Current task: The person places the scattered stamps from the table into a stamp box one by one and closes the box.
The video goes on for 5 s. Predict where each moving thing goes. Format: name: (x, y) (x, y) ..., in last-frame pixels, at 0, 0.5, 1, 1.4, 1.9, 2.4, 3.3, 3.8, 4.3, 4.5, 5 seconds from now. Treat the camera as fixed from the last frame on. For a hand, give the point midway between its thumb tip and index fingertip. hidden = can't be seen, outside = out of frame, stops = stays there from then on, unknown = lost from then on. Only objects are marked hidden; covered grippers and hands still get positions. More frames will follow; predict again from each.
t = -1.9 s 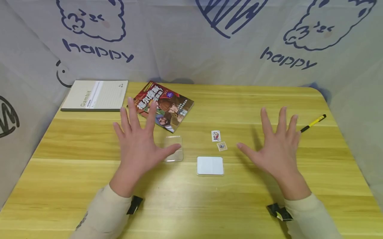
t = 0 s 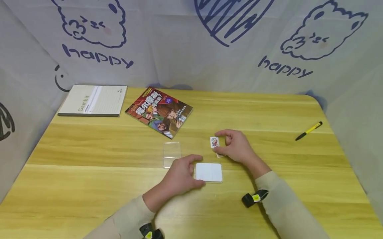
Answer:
white stamp with red picture: (214, 142) (215, 142) (215, 141) (217, 144) (210, 160) (204, 167) stops
right hand: (211, 141) (212, 141) (211, 140) (214, 144) (207, 159) (203, 165) (209, 161) (219, 150) stops

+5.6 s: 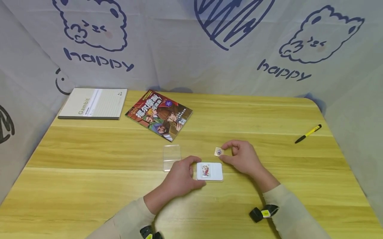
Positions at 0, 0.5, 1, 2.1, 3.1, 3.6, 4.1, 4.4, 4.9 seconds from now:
beige stamp with round emblem: (219, 152) (220, 153) (219, 164) (218, 169) stops
left hand: (201, 169) (201, 169) (201, 167) (201, 167) (201, 168) (171, 154) (169, 155) (166, 155) (167, 162)
right hand: (218, 151) (218, 153) (217, 163) (217, 168) stops

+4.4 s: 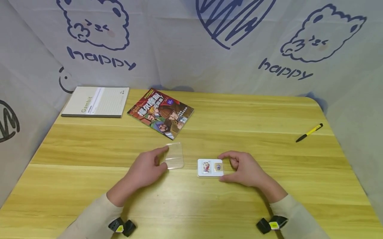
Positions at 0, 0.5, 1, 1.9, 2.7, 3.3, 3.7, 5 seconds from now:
clear plastic box lid: (174, 156) (176, 159) (180, 163) (179, 167) (194, 155) (209, 159) (211, 164) (210, 166)
left hand: (168, 153) (168, 160) (170, 162) (172, 164) (185, 154) (199, 158) (202, 162) (201, 165)

